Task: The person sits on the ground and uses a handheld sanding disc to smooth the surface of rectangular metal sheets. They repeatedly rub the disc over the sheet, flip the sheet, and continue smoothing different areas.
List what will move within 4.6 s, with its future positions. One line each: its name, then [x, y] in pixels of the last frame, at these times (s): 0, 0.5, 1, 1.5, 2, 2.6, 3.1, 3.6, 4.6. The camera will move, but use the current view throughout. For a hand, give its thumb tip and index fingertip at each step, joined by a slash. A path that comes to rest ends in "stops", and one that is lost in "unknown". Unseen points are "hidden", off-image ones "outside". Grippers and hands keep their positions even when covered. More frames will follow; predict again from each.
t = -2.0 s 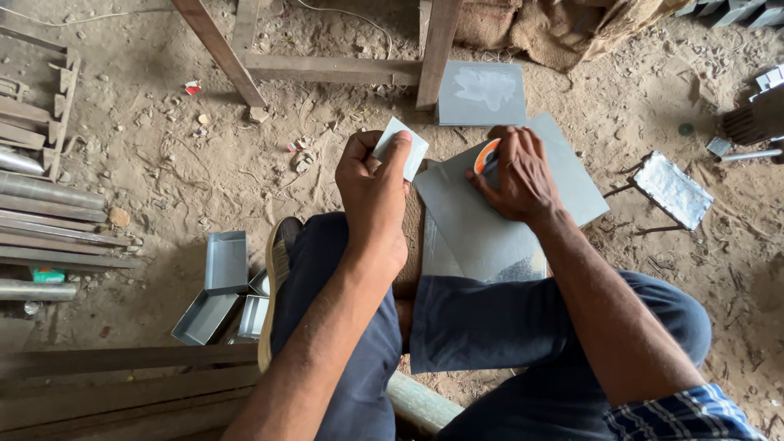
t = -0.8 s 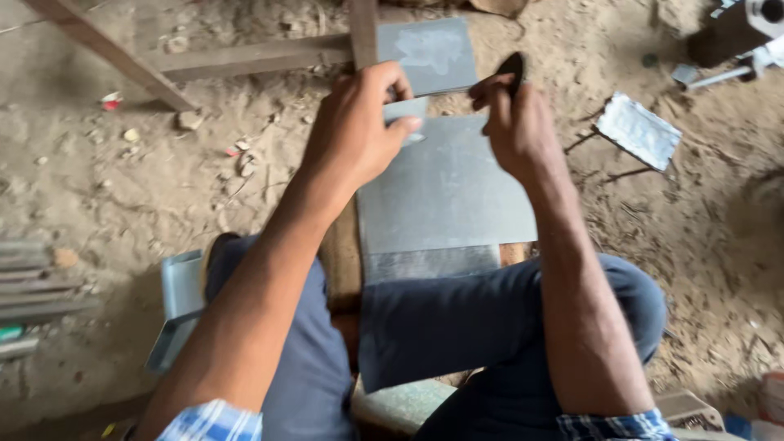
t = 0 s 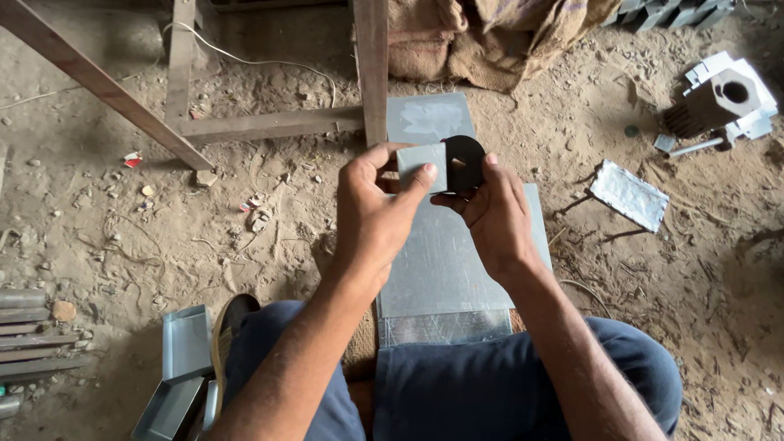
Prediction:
small square metal piece: [423, 168] [409, 163] [421, 174] [413, 177] [408, 182] [390, 187] [371, 168] [398, 172] [374, 159]
black sanding disc with orange label: [458, 165] [449, 163] [445, 178] [427, 190] [429, 190] [468, 143] [479, 148] [473, 153] [475, 156]
left hand: [433, 171]/[427, 155] [406, 139]/[414, 164] [415, 145]/[428, 164] [408, 152]/[418, 169] [406, 155]/[412, 171] [395, 153]/[393, 159] [375, 164]/[370, 155] [411, 197]/[396, 150] [394, 190]/[393, 162]
right hand: [495, 158]/[456, 157] [437, 191]/[449, 140] [426, 202]/[426, 174] [416, 198]/[415, 180] [421, 201]/[415, 195] [449, 176]/[454, 144] [506, 149]/[475, 144] [467, 168]/[468, 158] [470, 166]/[471, 153]

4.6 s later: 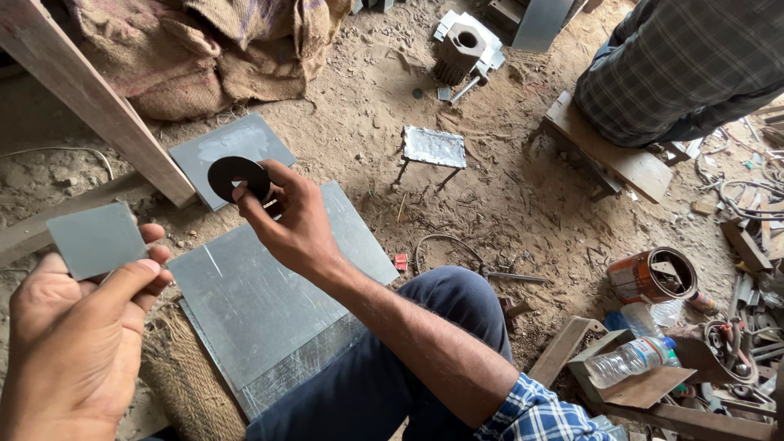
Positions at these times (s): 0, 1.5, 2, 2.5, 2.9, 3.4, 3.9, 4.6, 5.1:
small square metal piece: [98, 241] [103, 242] [133, 205] [203, 206] [206, 214] [205, 214] [203, 221] [196, 233] [171, 228]
black sanding disc with orange label: [239, 181] [241, 178] [255, 191] [243, 225] [256, 220] [254, 225] [246, 229] [240, 230] [261, 195]
left hand: [148, 261]/[131, 232] [160, 260]/[136, 237] [145, 211]/[148, 221] [196, 223]/[187, 190] [197, 227]/[186, 201] [200, 229]/[186, 202] [203, 234]/[187, 207] [195, 233]/[187, 218] [178, 234]/[167, 206]
right hand: [238, 194]/[236, 180] [243, 194]/[240, 180] [261, 194]/[239, 172] [242, 219]/[232, 218] [248, 221]/[244, 216] [255, 220]/[253, 220] [250, 213]/[248, 217] [234, 228]/[233, 229] [273, 199]/[254, 181]

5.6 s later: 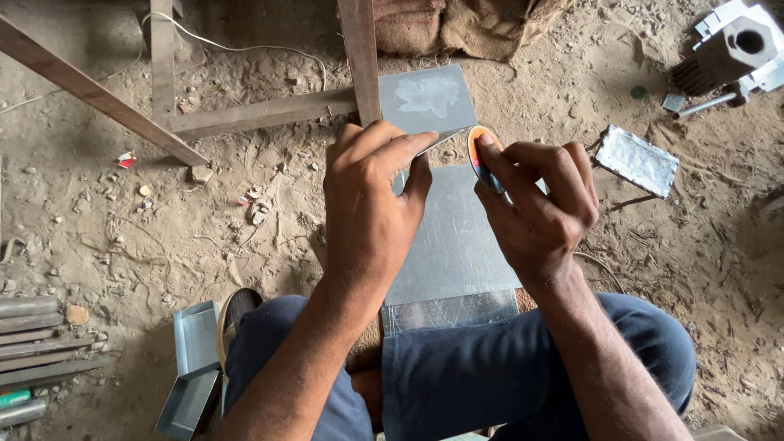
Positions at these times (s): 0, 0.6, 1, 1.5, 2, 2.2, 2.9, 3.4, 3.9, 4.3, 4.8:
small square metal piece: [437, 142] [448, 156] [449, 161] [442, 167] [437, 165] [428, 168] [439, 157] [441, 158] [433, 172] [440, 162] [444, 151]
black sanding disc with orange label: [488, 159] [455, 186] [475, 166] [446, 189] [443, 192] [457, 172] [449, 179] [450, 189] [463, 173] [451, 189] [484, 148]
left hand: [426, 163]/[429, 135] [430, 176]/[445, 145] [434, 173]/[447, 147] [428, 189]/[433, 169] [427, 184]/[428, 167] [428, 179]/[427, 159] [428, 178]/[432, 158] [423, 181]/[432, 155] [424, 185]/[433, 156] [427, 184]/[436, 156] [434, 163]/[443, 137]
right hand: [481, 178]/[484, 144] [448, 177]/[455, 169] [464, 174]/[470, 165] [448, 192]/[462, 166] [447, 193]/[455, 173] [444, 194]/[452, 168] [443, 191]/[456, 161] [445, 189]/[455, 168] [452, 188]/[458, 168] [445, 184]/[458, 165] [479, 164]/[480, 136]

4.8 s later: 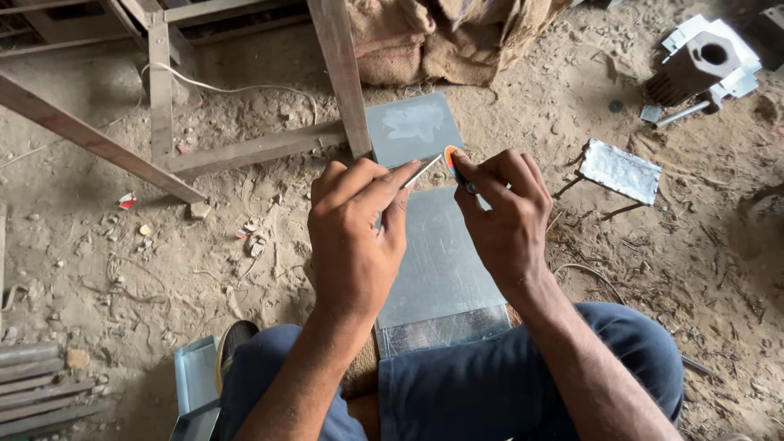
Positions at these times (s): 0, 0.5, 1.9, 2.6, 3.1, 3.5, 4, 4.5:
small square metal piece: [418, 174] [392, 177] [432, 192] [431, 190] [408, 184] [405, 185] [422, 185] [401, 195]
black sanding disc with orange label: [458, 169] [454, 182] [451, 194] [458, 179] [489, 157] [471, 180] [432, 214] [430, 223]
left hand: [409, 186]/[415, 161] [400, 188]/[402, 159] [422, 204]/[429, 172] [428, 202]/[432, 174] [425, 184]/[425, 169] [418, 189]/[414, 164] [418, 201]/[417, 167] [406, 192]/[399, 165]
right hand: [456, 184]/[452, 158] [456, 191]/[454, 166] [439, 197]/[447, 187] [448, 190]/[454, 177] [485, 161]/[486, 143] [471, 185]/[468, 164] [427, 207]/[435, 194] [433, 226]/[426, 193]

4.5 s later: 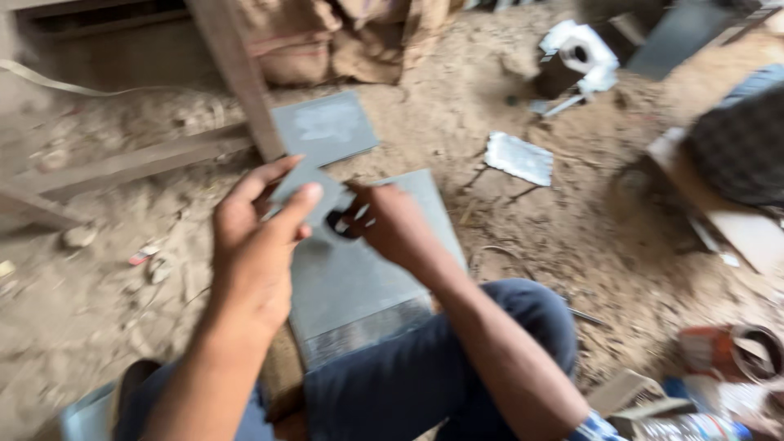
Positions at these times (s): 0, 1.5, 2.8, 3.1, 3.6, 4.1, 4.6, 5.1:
black sanding disc with orange label: [347, 220] [335, 251] stops
left hand: [311, 190]/[301, 162] [310, 198]/[290, 157] [289, 174]/[320, 184] [303, 187]/[302, 173] [300, 189]/[293, 180] [234, 162]/[299, 174] [225, 157]/[290, 184] [191, 162]/[233, 167]
right hand: [349, 223]/[339, 190] [302, 241]/[299, 162] [301, 236]/[317, 153] [299, 236]/[315, 151] [301, 232]/[316, 151] [304, 228]/[327, 150] stops

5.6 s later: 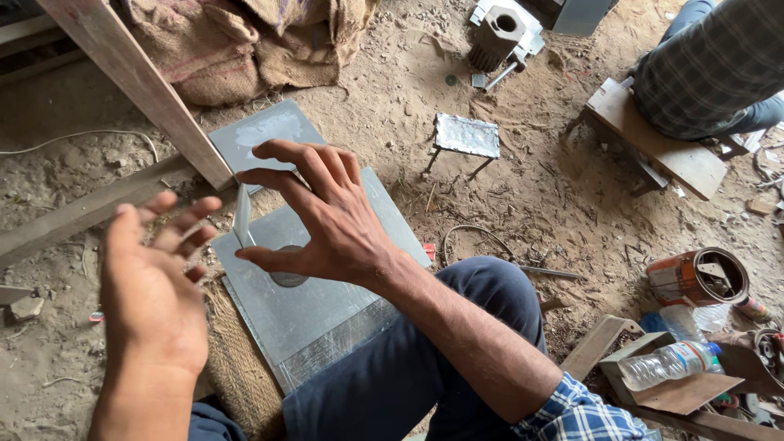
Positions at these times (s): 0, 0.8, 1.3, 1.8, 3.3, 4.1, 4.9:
small square metal piece: [243, 217] [239, 225] [240, 217] [251, 204] [210, 179] [274, 196] [260, 204]
left hand: [121, 212]/[172, 201] [255, 215]/[231, 185] [206, 200]/[229, 198] [208, 199]/[246, 185] [266, 200]/[164, 147] [307, 223]/[233, 155] [294, 237]/[232, 173]
right hand: [243, 257]/[245, 171] [249, 264]/[245, 183] [243, 258]/[251, 173] [245, 247]/[262, 160] [291, 191]/[283, 126] [316, 207]/[271, 176] [284, 225]/[259, 189]

